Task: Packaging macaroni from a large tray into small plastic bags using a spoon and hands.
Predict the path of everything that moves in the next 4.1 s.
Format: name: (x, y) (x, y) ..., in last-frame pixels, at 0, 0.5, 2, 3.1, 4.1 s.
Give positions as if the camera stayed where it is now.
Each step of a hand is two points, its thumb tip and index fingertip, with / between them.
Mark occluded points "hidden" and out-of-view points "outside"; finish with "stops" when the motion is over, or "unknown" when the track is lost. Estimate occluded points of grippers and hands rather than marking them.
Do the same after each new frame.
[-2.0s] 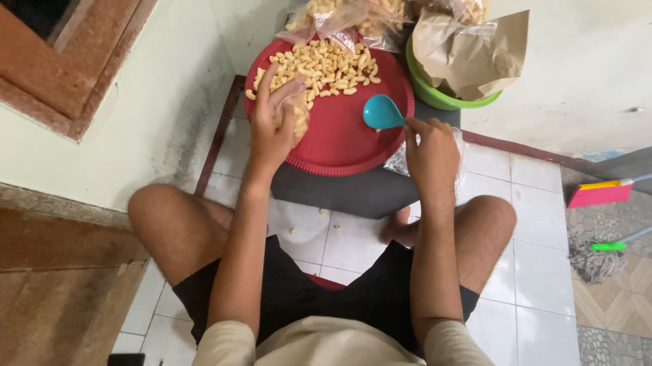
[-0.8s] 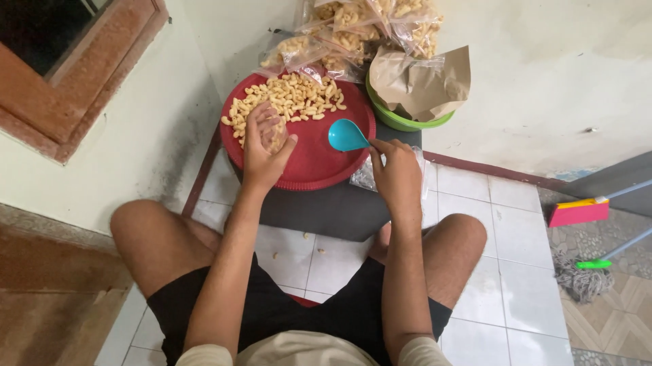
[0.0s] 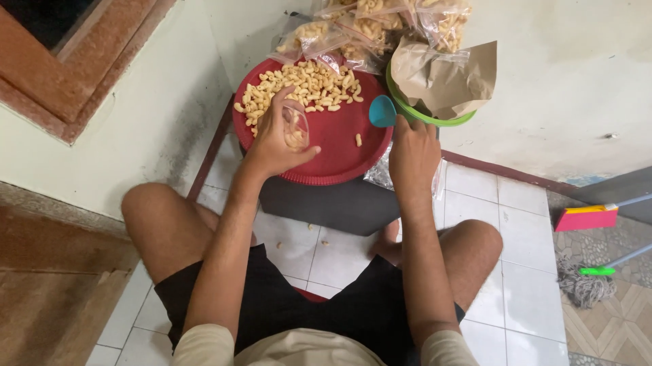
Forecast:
blue plastic spoon: (383, 112) (343, 106) (371, 138) (320, 95) (314, 124)
small clear plastic bag of macaroni: (294, 130) (289, 121) (272, 117) (291, 115) (275, 118)
left hand: (318, 152)/(293, 90) (317, 131)/(286, 87) (292, 115)/(270, 81) (311, 124)/(282, 75) (295, 123)/(264, 86)
right hand: (403, 135)/(398, 124) (365, 116)/(359, 116) (387, 150)/(386, 154) (350, 137)/(345, 115) (340, 136)/(337, 128)

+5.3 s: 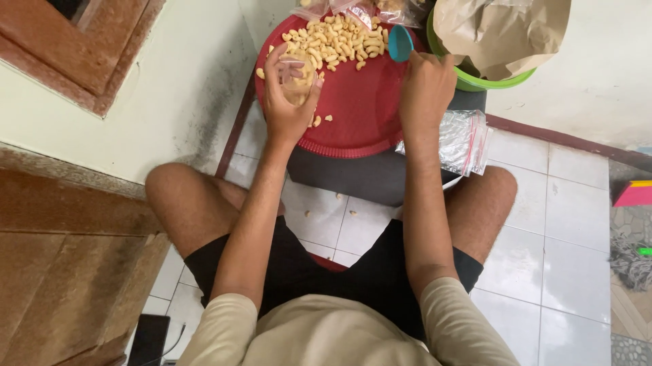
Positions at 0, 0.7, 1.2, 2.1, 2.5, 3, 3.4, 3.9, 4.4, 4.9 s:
blue plastic spoon: (400, 44) (343, 26) (328, 42) (356, 96) (374, 78) (344, 70) (411, 79) (354, 115) (352, 72) (395, 105)
small clear plastic bag of macaroni: (295, 81) (273, 94) (278, 89) (319, 79) (326, 81) (328, 86) (310, 82) (316, 81) (329, 86) (302, 80)
left hand: (317, 82)/(287, 47) (295, 85)/(265, 66) (300, 91)/(269, 68) (337, 93)/(315, 53) (343, 97)/(318, 53) (343, 92)/(320, 50) (328, 89)/(305, 56) (333, 93)/(312, 55) (339, 97)/(324, 57) (321, 87)/(297, 55)
right hand: (414, 65)/(410, 57) (380, 55)/(367, 35) (375, 64)/(354, 49) (384, 103)/(390, 106) (409, 91)/(412, 94) (376, 97)/(382, 80) (434, 91)/(436, 84) (393, 113)/(391, 110) (392, 96)/(391, 80) (428, 108)/(424, 99)

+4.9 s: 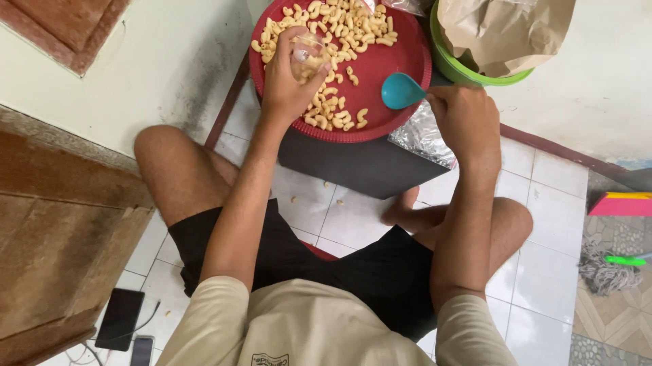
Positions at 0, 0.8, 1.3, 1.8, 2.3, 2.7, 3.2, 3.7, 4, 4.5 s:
blue plastic spoon: (403, 91) (376, 61) (381, 43) (341, 89) (369, 45) (347, 31) (395, 83) (390, 80) stops
small clear plastic bag of macaroni: (309, 59) (324, 65) (320, 57) (310, 57) (317, 58) (328, 58) (320, 60) (345, 68) (357, 57) (349, 74)
left hand: (327, 69)/(306, 32) (338, 82)/(324, 37) (336, 68)/(322, 34) (331, 61)/(313, 27) (338, 67)/(317, 24) (346, 72)/(328, 23) (325, 33)/(323, 5) (340, 28)/outside (355, 82)/(335, 30) (352, 87)/(336, 59)
right hand: (433, 101)/(430, 92) (417, 82)/(415, 73) (412, 76)/(416, 61) (373, 100)/(370, 92) (414, 70)/(411, 60) (397, 66)/(396, 47) (429, 89)/(432, 88) (351, 116)/(367, 53) (342, 106)/(350, 79) (359, 87)/(355, 102)

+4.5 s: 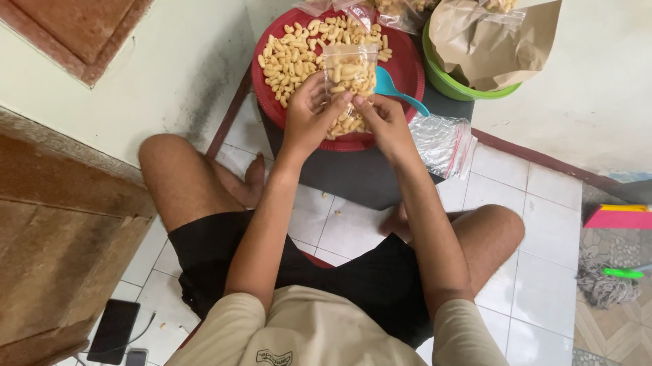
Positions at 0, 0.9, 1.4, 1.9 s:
small clear plastic bag of macaroni: (349, 86) (355, 100) (358, 109) (355, 117)
left hand: (352, 99)/(337, 73) (348, 89)/(343, 81) (350, 90)/(346, 86) (347, 89)/(344, 96)
right hand: (359, 99)/(355, 113) (369, 88)/(364, 99) (377, 88)/(367, 94) (381, 87)/(368, 111)

